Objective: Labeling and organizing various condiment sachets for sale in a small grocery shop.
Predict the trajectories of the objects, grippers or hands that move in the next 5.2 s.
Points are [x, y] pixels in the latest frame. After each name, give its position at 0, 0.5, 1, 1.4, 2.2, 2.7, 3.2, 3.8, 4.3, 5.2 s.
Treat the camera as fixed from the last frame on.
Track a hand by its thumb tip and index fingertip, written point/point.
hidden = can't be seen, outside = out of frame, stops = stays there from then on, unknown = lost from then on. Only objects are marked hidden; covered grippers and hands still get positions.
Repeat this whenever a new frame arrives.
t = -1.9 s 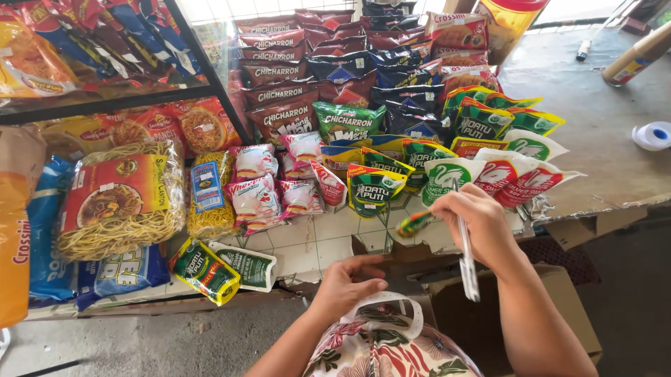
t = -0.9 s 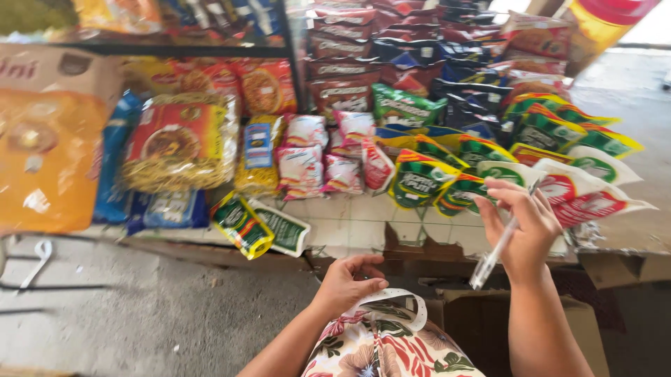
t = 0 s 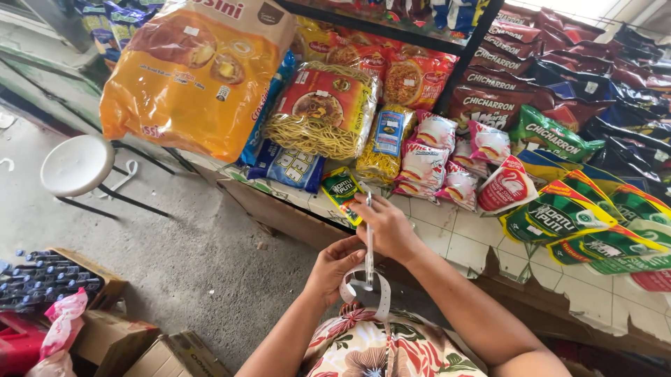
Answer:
clear ballpoint pen: [369, 239] [462, 262] [476, 281] [478, 286] [535, 305] [562, 315] [561, 315] [553, 340] [544, 332] [539, 330]
white price label strip: [369, 288] [388, 285] [391, 291] [411, 286] [489, 252] [475, 242] [475, 241] [483, 240] stops
green and yellow Datu Puti sachet: [345, 194] [398, 218] [459, 222] [464, 224] [483, 211] stops
left hand: [362, 253]/[364, 239] [386, 253]/[392, 238] [394, 269]/[385, 269] [413, 271]/[415, 269] [476, 249]/[482, 242] [478, 255]/[480, 216] [476, 258]/[486, 235] stops
right hand: [362, 225]/[353, 205] [429, 236]/[424, 219] [467, 268]/[466, 239] [462, 280]/[465, 244] [497, 259]/[510, 256] [526, 263]/[520, 246] [504, 263]/[509, 259] [501, 268]/[513, 276] [492, 266]/[503, 272] [490, 264]/[500, 270]

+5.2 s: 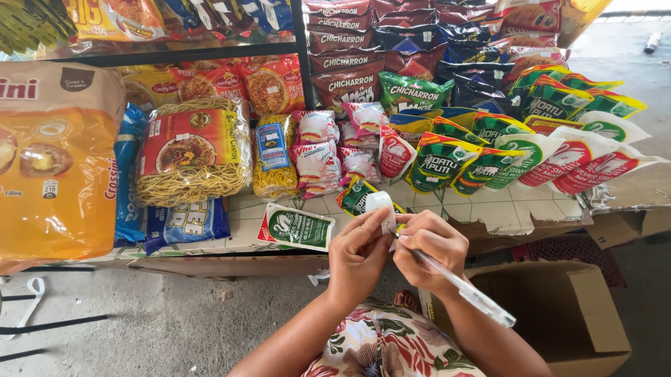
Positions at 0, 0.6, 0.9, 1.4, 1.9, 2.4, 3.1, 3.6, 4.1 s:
clear ballpoint pen: [454, 279] [456, 276] [471, 272] [456, 281] [454, 282] [483, 245] [460, 277] [467, 274] [436, 269]
right hand: [397, 238]/[406, 240] [401, 235]/[410, 238] [408, 237]/[418, 242] [399, 239]/[410, 243] [398, 239]/[408, 242] [424, 223]/[429, 223] [399, 238]/[409, 241] [405, 237]/[412, 237] [396, 239]/[399, 234]

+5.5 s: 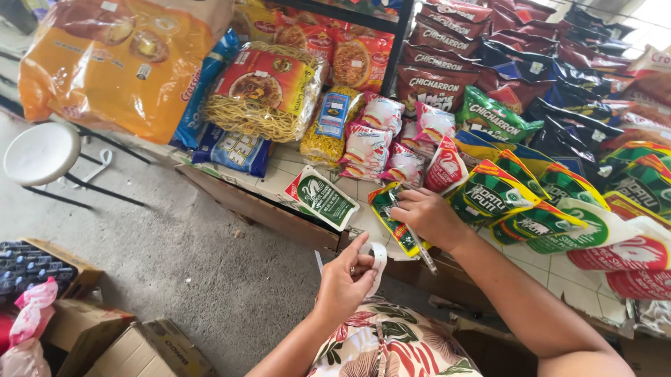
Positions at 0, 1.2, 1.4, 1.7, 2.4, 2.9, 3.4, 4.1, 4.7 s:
clear ballpoint pen: [414, 236] [348, 261] [350, 261] [328, 215] [352, 226] [396, 222] [402, 232] [565, 294] [539, 301]
white price label strip: [375, 262] [321, 234] [318, 249] [321, 251] [328, 244] [315, 239] [312, 247] hidden hidden
green and yellow Datu Puti sachet: [396, 215] [395, 219] [395, 219] [395, 219] [389, 215] [386, 212] [398, 216] [577, 257] [558, 266]
green and white Silver Swan sachet: [324, 198] [324, 198] [324, 198] [324, 198] [324, 198] [327, 203] [321, 220] [454, 226] [450, 212]
left hand: [372, 272]/[367, 235] [324, 242]/[314, 210] [318, 248]/[311, 215] [316, 258]/[315, 230] [327, 229]/[335, 227] [319, 215]/[321, 222] [316, 228]/[318, 225] [431, 233]/[435, 229] [427, 205]/[436, 203]
right hand: [403, 220]/[396, 214] [330, 242]/[330, 236] [330, 243]/[328, 236] [320, 202]/[314, 193] [356, 197]/[363, 195] [389, 218]/[406, 208] [407, 219]/[416, 217] [574, 271]/[590, 288] [539, 277]/[565, 289]

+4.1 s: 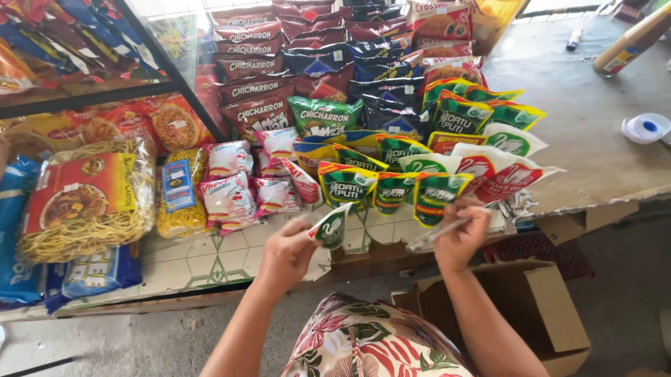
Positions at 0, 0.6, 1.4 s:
clear ballpoint pen: [449, 229] [443, 241] [443, 245]
green and white Silver Swan sachet: [330, 227] [330, 211] [322, 209]
left hand: [317, 244]/[318, 239] [309, 218]/[313, 212] [319, 229]/[308, 213]
right hand: [445, 207]/[462, 215] [433, 222]/[455, 220] [438, 228]/[458, 227]

